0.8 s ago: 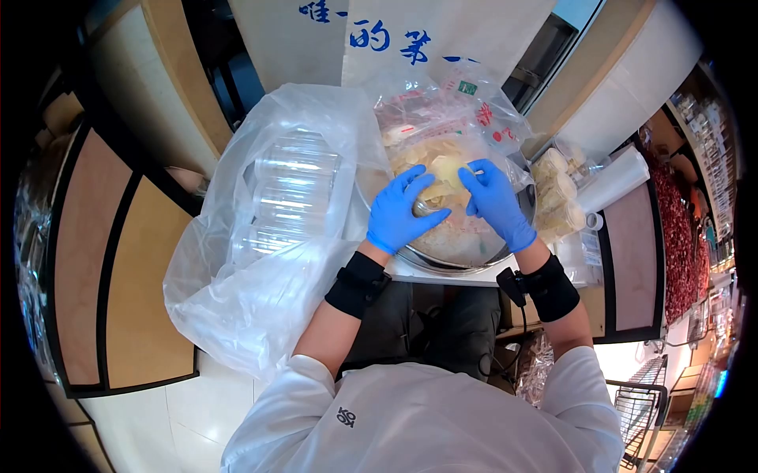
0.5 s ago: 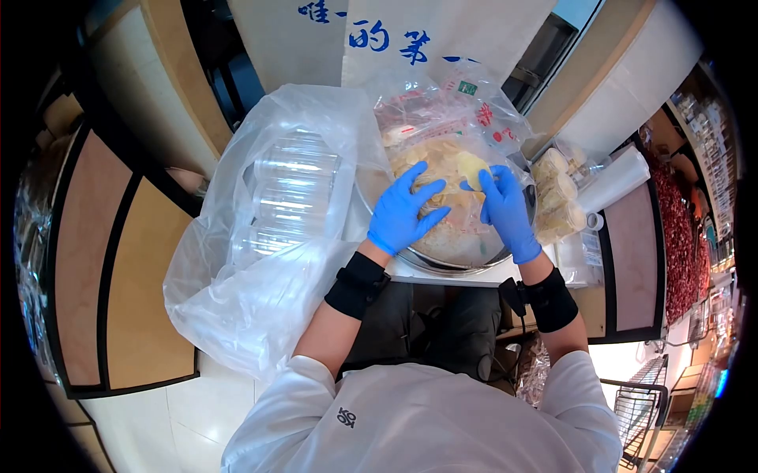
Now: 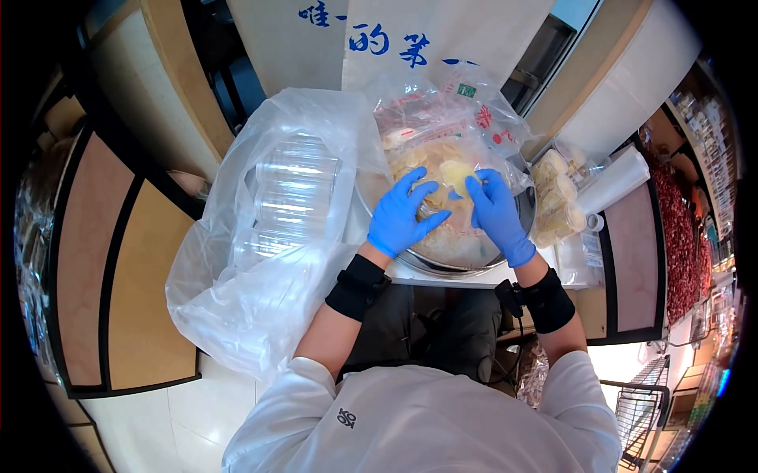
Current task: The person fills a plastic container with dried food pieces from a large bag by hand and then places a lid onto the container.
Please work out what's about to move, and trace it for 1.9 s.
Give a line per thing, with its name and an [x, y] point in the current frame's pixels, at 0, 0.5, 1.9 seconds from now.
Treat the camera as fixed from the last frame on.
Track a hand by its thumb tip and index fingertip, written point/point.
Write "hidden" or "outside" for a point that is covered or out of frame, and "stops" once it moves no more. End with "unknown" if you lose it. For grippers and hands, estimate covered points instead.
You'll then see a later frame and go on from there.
pale yellow dried food piece: [457, 175] [450, 179] [488, 198]
left hand: [445, 211]/[432, 185] [445, 215]/[417, 181] [443, 209]/[431, 198]
right hand: [469, 178]/[471, 180] [462, 181]/[465, 181] [497, 194]/[499, 189]

